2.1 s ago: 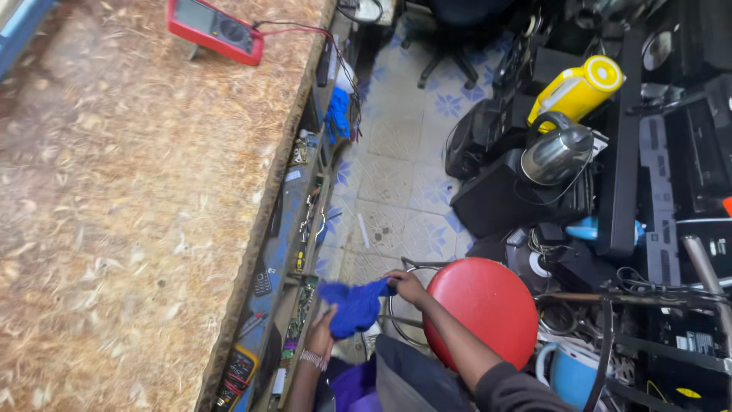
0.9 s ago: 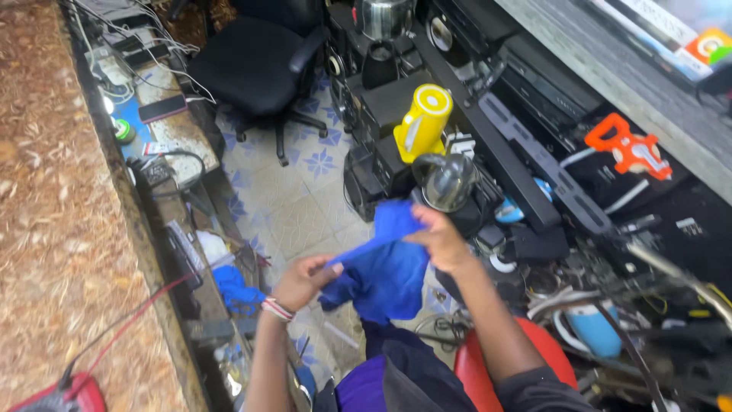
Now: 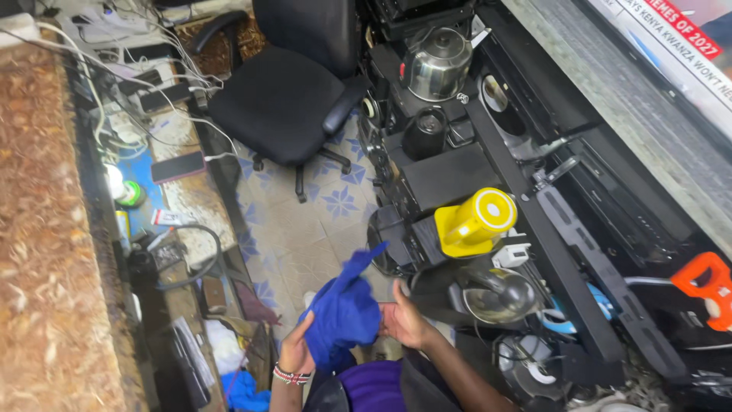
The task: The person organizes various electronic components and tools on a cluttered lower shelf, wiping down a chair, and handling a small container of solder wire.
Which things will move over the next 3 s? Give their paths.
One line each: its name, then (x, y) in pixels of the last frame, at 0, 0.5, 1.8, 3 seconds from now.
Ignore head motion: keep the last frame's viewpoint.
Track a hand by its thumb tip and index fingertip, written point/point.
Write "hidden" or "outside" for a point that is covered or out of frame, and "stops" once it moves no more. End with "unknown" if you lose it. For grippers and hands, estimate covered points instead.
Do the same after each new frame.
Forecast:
blue cleaning cloth: (342, 312) (307, 244) (305, 231) (279, 200)
left hand: (313, 320)/(332, 308) (262, 270)/(257, 253) (261, 259)/(263, 253) (249, 243)/(243, 216)
right hand: (399, 288)/(362, 321) (351, 213)/(366, 225) (352, 212)/(350, 206) (323, 146)/(317, 153)

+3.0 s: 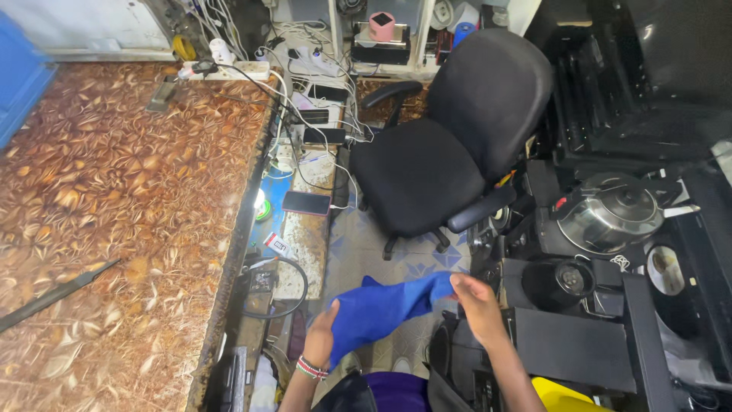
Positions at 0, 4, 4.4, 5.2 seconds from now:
blue cleaning cloth: (383, 307) (388, 289) (398, 304) (402, 309)
left hand: (334, 325)/(342, 298) (379, 314)/(361, 275) (348, 297)/(347, 282) (409, 325)/(416, 305)
right hand: (454, 286)/(443, 285) (401, 292)/(414, 276) (368, 307)/(356, 294) (432, 292)/(404, 287)

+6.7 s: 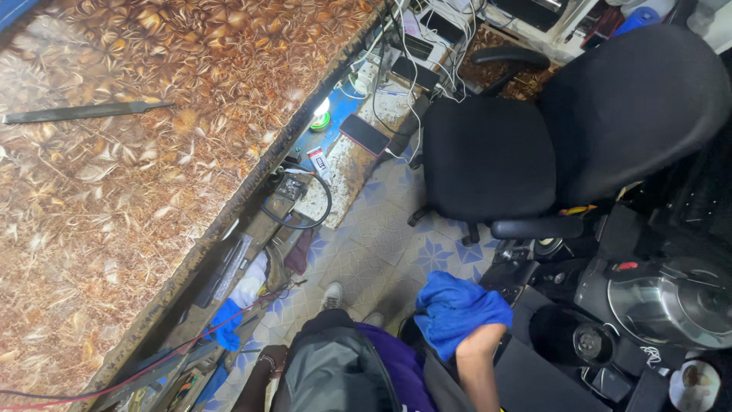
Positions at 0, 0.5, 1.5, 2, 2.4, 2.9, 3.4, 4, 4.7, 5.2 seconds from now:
blue cleaning cloth: (459, 311) (473, 271) (549, 246) (550, 231) (536, 221) (462, 178) (466, 188) (464, 212) (471, 233) (478, 226)
black office chair: (524, 154) (524, 154) (524, 154) (530, 151) (537, 159) (536, 150) (527, 138) (510, 140) (508, 133) (512, 131)
left hand: (297, 356)/(292, 360) (337, 303)/(340, 293) (501, 235)/(512, 231) (518, 206)/(503, 222) (485, 198)/(474, 199) (437, 178)/(450, 191) (431, 169)/(442, 181) (436, 173)/(445, 182) stops
right hand: (485, 300)/(464, 296) (505, 254)/(492, 261) (532, 228)/(540, 233) (568, 218)/(558, 228) (524, 225)/(520, 224) (447, 188)/(456, 196) (479, 204)/(480, 197) (439, 194)/(438, 201) (475, 224)/(477, 240) (495, 233)/(495, 233)

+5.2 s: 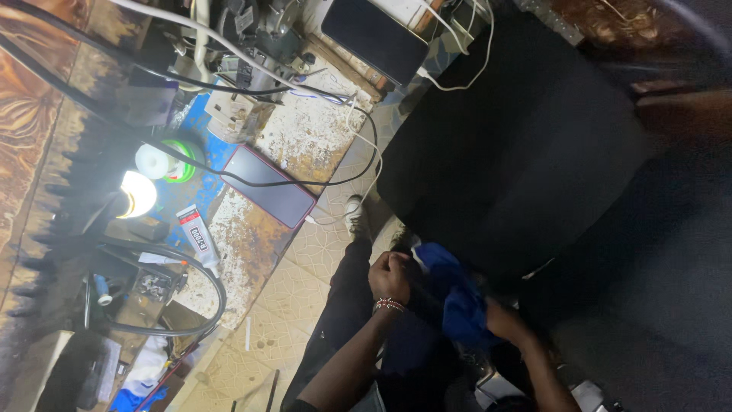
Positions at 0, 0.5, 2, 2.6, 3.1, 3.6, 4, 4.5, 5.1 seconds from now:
blue cleaning cloth: (455, 292) (415, 253) (468, 314) (494, 333) (444, 312) (438, 333) (512, 383) (504, 171) (622, 112)
black office chair: (549, 183) (557, 178) (577, 184) (571, 193) (551, 197) (552, 198) (552, 193) (579, 186) (595, 160)
left hand: (395, 263)/(409, 265) (393, 264)/(399, 262) (399, 268)/(411, 271) (405, 273)/(415, 279) (400, 268)/(411, 273) (407, 266)/(410, 264) (410, 268)/(414, 274) (412, 265)/(417, 274) (402, 257)/(407, 267)
right hand: (473, 317)/(476, 310) (415, 282)/(418, 303) (467, 312)/(468, 314) (485, 362)/(490, 359) (445, 334)/(443, 346) (399, 326)/(409, 336) (490, 353)/(515, 354) (506, 184)/(542, 188) (613, 97)/(643, 76)

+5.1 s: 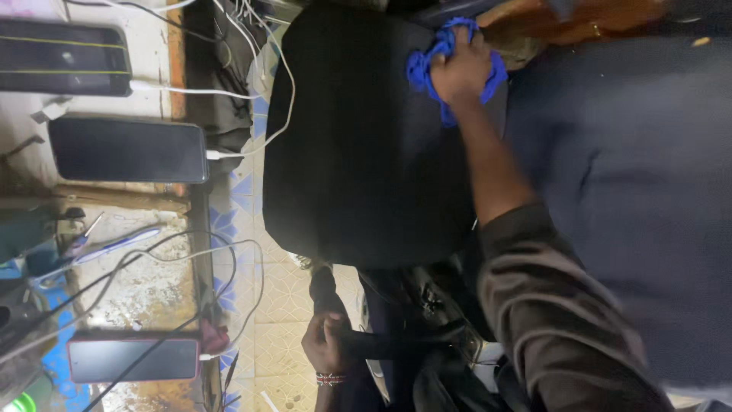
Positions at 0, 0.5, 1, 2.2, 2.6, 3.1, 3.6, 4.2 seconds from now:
blue cleaning cloth: (453, 69) (340, 54) hidden (459, 156) (455, 166) (470, 87) (450, 174) (458, 183)
black office chair: (440, 154) (433, 148) (428, 147) (447, 158) (440, 170) (442, 166) (440, 166) (448, 181)
left hand: (327, 323)/(340, 324) (321, 327)/(335, 333) (310, 319)/(319, 317) (311, 318)/(328, 324) (322, 328)/(337, 337) (327, 322)/(339, 334) (324, 326)/(335, 339) (324, 331)/(333, 333)
right hand: (436, 57)/(451, 24) (326, 43)/(313, 16) unknown

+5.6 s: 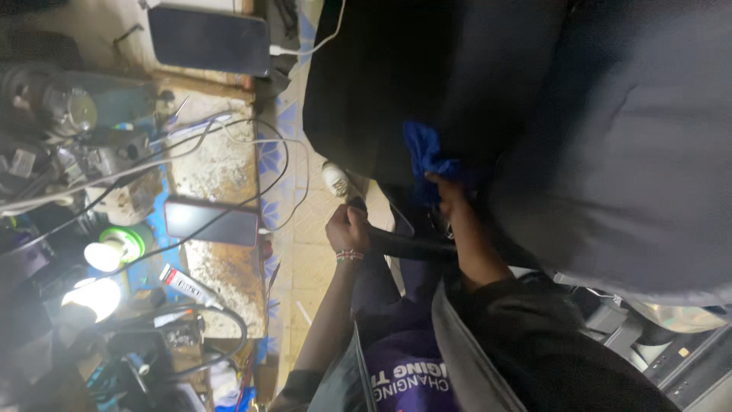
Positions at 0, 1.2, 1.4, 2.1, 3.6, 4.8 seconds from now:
blue cleaning cloth: (430, 158) (397, 171) (457, 149) (333, 58) (348, 57) outside
black office chair: (480, 103) (467, 93) (469, 92) (443, 76) (435, 64) (446, 68)
right hand: (411, 164)/(427, 168) (402, 182)/(412, 167) (451, 166)/(473, 145) (333, 120)/(314, 94) (349, 120)/(336, 95) (429, 24)/outside

